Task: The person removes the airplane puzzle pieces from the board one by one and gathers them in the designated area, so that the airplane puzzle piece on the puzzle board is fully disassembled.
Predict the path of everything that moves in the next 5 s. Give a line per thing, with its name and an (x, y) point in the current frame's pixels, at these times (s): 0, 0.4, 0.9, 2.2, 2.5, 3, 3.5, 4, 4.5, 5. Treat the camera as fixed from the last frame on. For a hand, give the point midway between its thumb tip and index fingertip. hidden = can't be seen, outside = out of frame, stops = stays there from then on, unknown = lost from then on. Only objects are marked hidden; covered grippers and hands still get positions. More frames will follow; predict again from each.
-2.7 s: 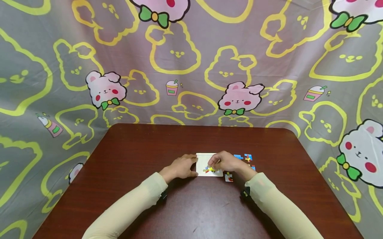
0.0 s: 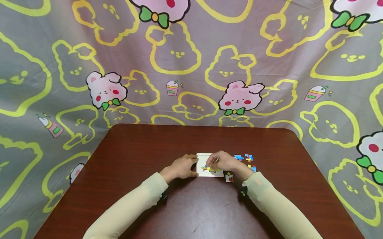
white, yellow and orange puzzle piece: (207, 169) (206, 170) (206, 169) (206, 169) (206, 169) (211, 169) (219, 168) (229, 169) (239, 172) (242, 176)
right hand: (210, 168) (209, 168) (207, 167) (208, 167) (208, 167) (213, 166) (220, 166) (230, 166) (239, 169) (242, 173)

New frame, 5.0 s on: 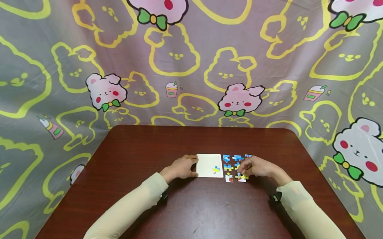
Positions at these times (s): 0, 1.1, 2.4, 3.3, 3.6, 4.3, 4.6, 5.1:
blue, yellow and white puzzle piece: (217, 170) (217, 170) (216, 169) (216, 169) (216, 169) (221, 168) (227, 169) (237, 172)
right hand: (241, 174) (230, 170) (217, 168) (217, 168) (216, 168) (222, 166) (227, 165) (237, 167)

